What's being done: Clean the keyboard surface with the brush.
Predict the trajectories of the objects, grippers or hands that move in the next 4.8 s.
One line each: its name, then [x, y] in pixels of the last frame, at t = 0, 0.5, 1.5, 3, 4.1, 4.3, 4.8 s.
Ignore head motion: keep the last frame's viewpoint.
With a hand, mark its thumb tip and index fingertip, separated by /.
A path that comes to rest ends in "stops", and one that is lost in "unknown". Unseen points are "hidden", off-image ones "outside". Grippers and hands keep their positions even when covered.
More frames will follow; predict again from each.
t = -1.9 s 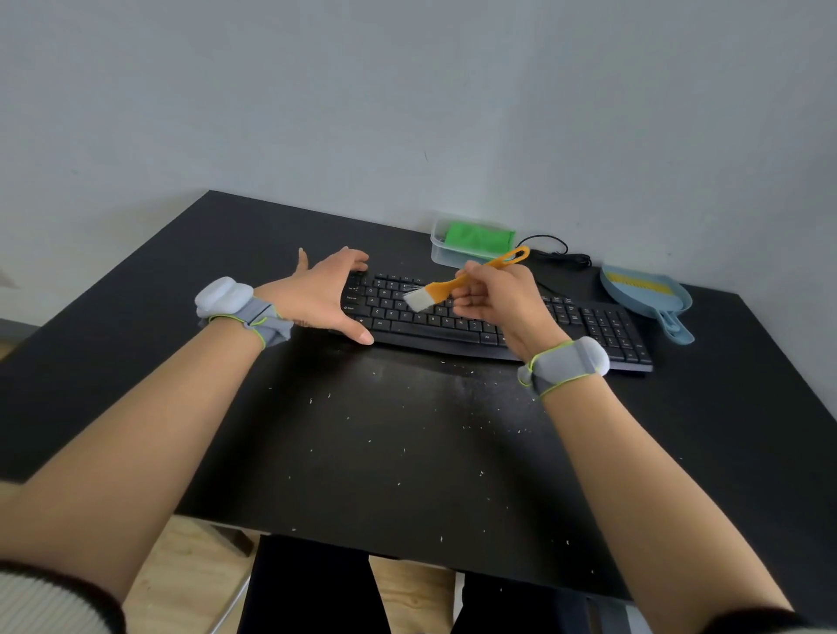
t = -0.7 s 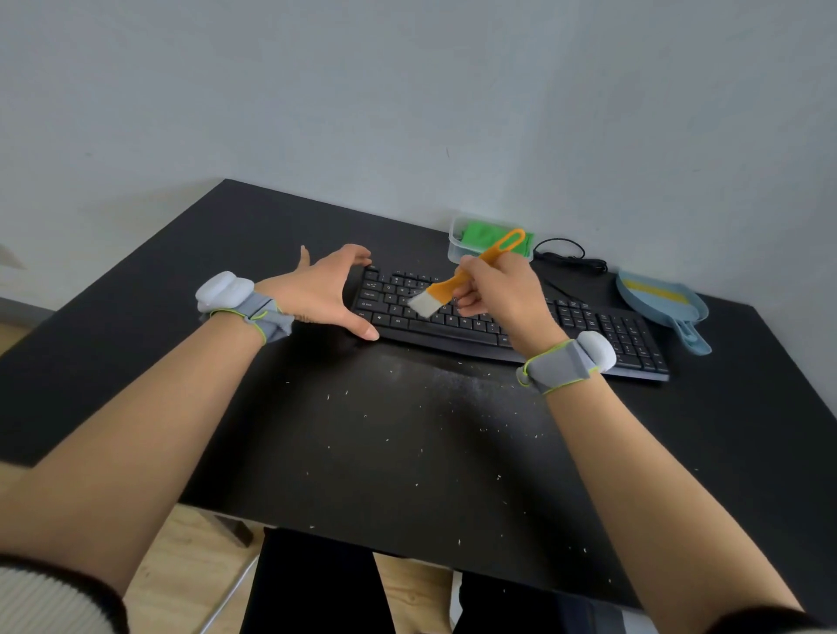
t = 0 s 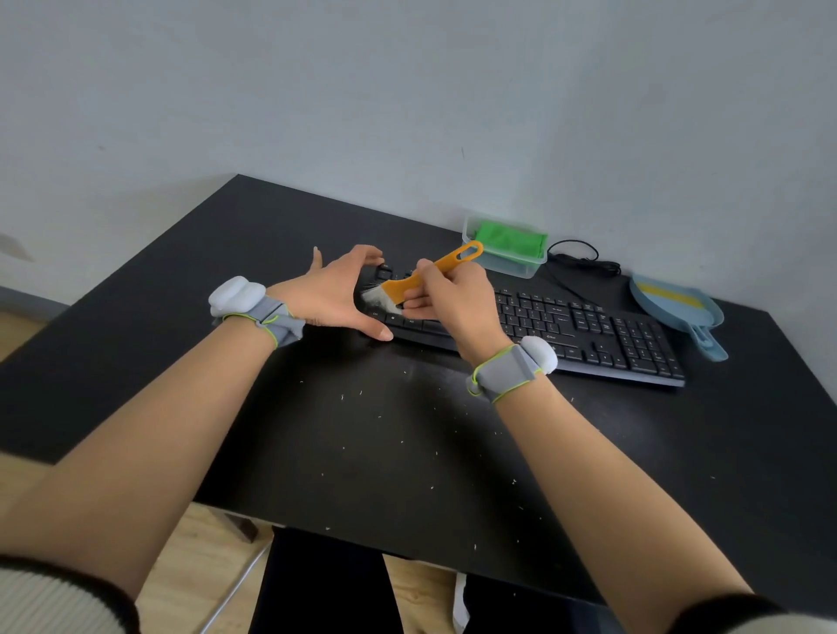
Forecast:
small orange brush with white bristles: [421, 276] [426, 275] [453, 269] [498, 284] [525, 282] [541, 273] [541, 273]
left hand: [396, 330]/[382, 251] [396, 331]/[380, 252] [394, 331]/[380, 252] [428, 337]/[412, 251] stops
right hand: [425, 265]/[413, 288] [429, 264]/[421, 288] [458, 253]/[446, 270] [504, 273]/[490, 288] [532, 264]/[522, 290] [548, 252]/[536, 275] [549, 259]/[534, 280]

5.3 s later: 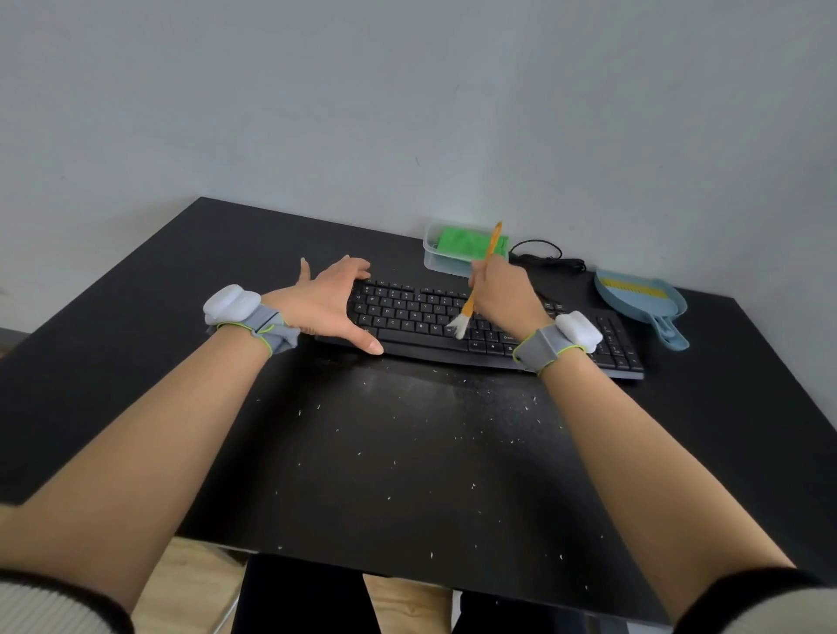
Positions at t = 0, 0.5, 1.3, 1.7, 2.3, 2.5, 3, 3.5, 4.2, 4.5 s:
small orange brush with white bristles: [479, 282] [474, 269] [456, 273] [449, 279] [433, 274] [437, 273] [414, 271] [407, 263] [383, 266] [449, 259]
right hand: [484, 268]/[476, 287] [480, 253]/[472, 276] [459, 257]/[452, 279] [453, 267]/[445, 288] [441, 263]/[429, 283] [446, 259]/[433, 277] [419, 254]/[410, 275] [410, 242]/[400, 268] [383, 251]/[378, 273] [452, 243]/[442, 261]

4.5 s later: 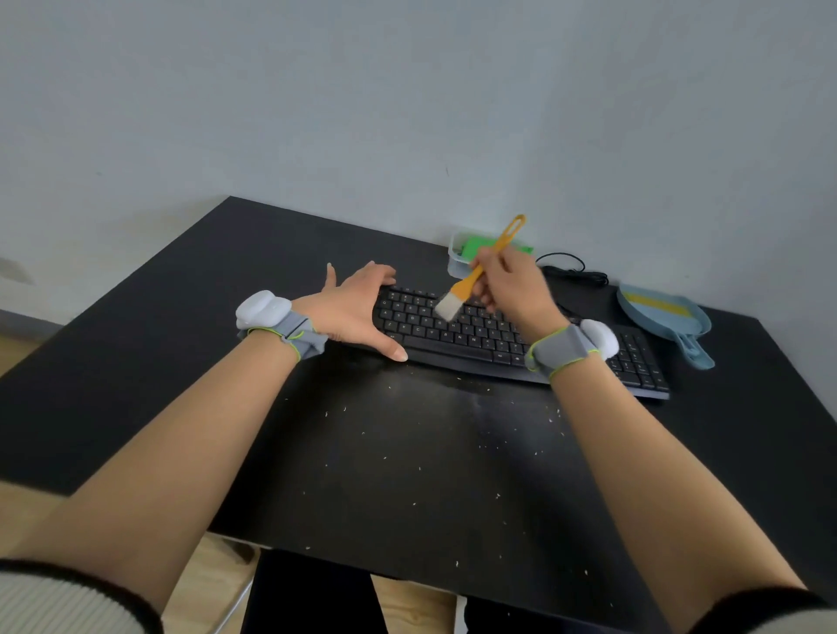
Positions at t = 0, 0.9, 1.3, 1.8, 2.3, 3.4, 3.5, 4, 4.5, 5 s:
small orange brush with white bristles: [480, 269] [604, 303] [615, 324] [595, 317] [606, 316] [608, 320] [610, 312] [604, 321] [605, 333] [612, 319]
left hand: [410, 353]/[394, 271] [538, 379]/[522, 294] [546, 381]/[530, 298] [539, 380]/[523, 298] [537, 380]/[522, 298] [533, 378]/[517, 297] [533, 377]/[518, 298] [530, 377]/[514, 298] stops
right hand: [484, 254]/[473, 272] [603, 294]/[588, 308] [617, 301]/[605, 327] [595, 298]/[591, 322] [607, 293]/[594, 320] [610, 295]/[599, 323] [610, 290]/[595, 318] [603, 295]/[591, 325] [607, 308]/[598, 337] [613, 297]/[601, 325]

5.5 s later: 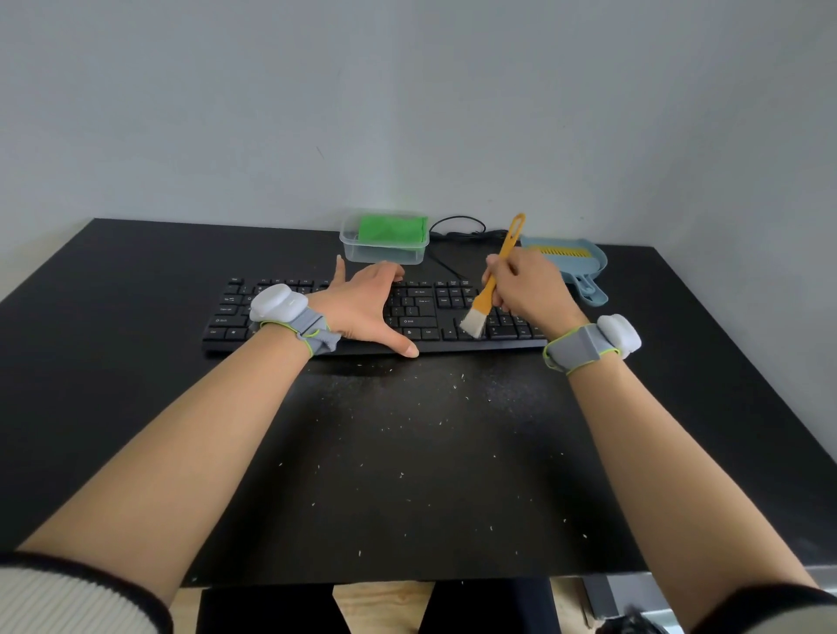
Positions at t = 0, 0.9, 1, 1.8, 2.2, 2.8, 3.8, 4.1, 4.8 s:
small orange brush with white bristles: [494, 277] [512, 272] [504, 286] [504, 292] [528, 281] [541, 282] [560, 293] [556, 279] [553, 281]
right hand: [491, 256]/[485, 286] [509, 254]/[502, 284] [502, 264]/[497, 295] [494, 267]/[503, 294] [524, 258]/[522, 289] [542, 264]/[531, 291] [559, 268]/[548, 301] [556, 257]/[546, 287] [554, 261]/[541, 291]

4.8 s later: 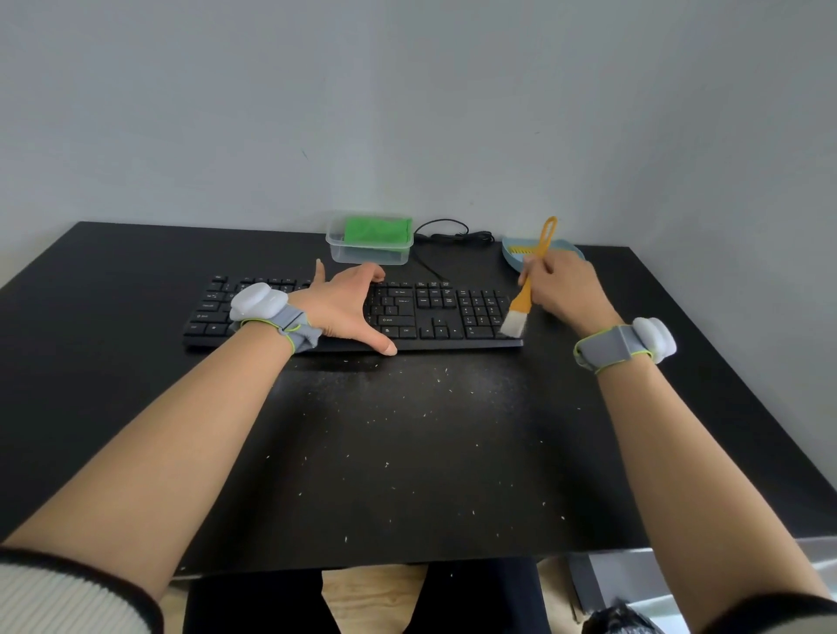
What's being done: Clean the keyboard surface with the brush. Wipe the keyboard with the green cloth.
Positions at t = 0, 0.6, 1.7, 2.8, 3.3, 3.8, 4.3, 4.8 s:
small orange brush with white bristles: [531, 278] [525, 293] [567, 263] [544, 294] [534, 272] [484, 229] [403, 206] [380, 233]
left hand: [399, 345]/[382, 274] [399, 347]/[383, 275] [398, 348]/[382, 276] [399, 347]/[383, 275] [408, 349]/[394, 276] [363, 263]/[367, 250] [330, 238]/[338, 221] [329, 243]/[335, 229]
right hand: [532, 259]/[520, 288] [523, 268]/[517, 301] [567, 246]/[551, 270] [540, 269]/[532, 301] [534, 252]/[521, 278] [499, 208]/[480, 230] [415, 201]/[414, 203] [399, 226]/[401, 226]

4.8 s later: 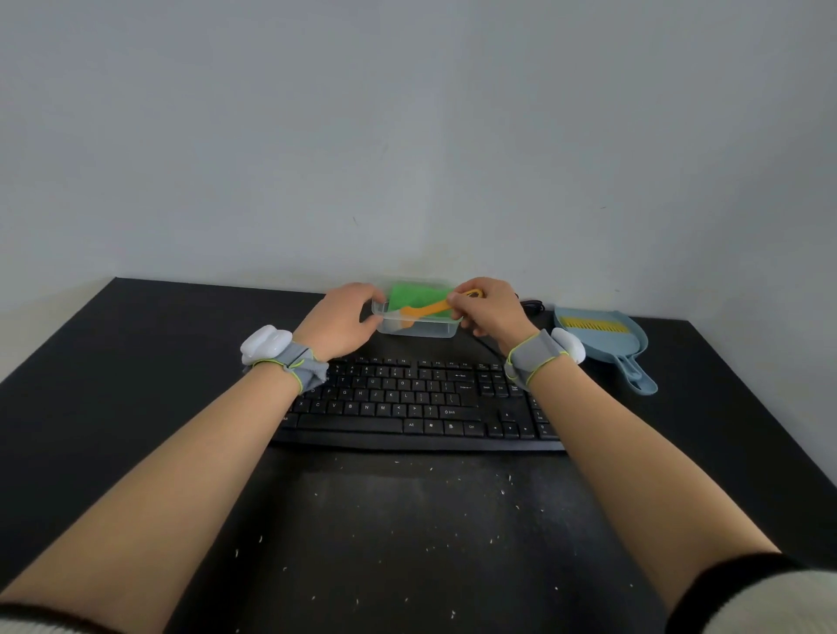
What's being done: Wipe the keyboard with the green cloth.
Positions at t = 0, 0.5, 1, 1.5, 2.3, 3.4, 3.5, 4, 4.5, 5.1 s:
green cloth: [420, 297] [420, 297] [415, 302] [419, 278] [369, 354] [283, 335] [262, 343] [254, 357] [264, 395] [292, 400]
left hand: [378, 315]/[383, 299] [380, 315]/[383, 313] [386, 307]/[384, 311] [409, 304]/[391, 276] [349, 323]/[348, 310] [261, 444]/[234, 342] [258, 449]/[241, 348] [242, 446]/[238, 346] [244, 362]/[254, 338] [258, 370]/[265, 334]
right hand: [453, 298]/[454, 299] [446, 287]/[446, 287] [416, 298]/[423, 291] [427, 284]/[435, 269] [363, 346]/[355, 336] [289, 348]/[281, 332] [253, 353]/[259, 348] [265, 352]/[239, 352] [280, 373]/[250, 392] [312, 380]/[283, 405]

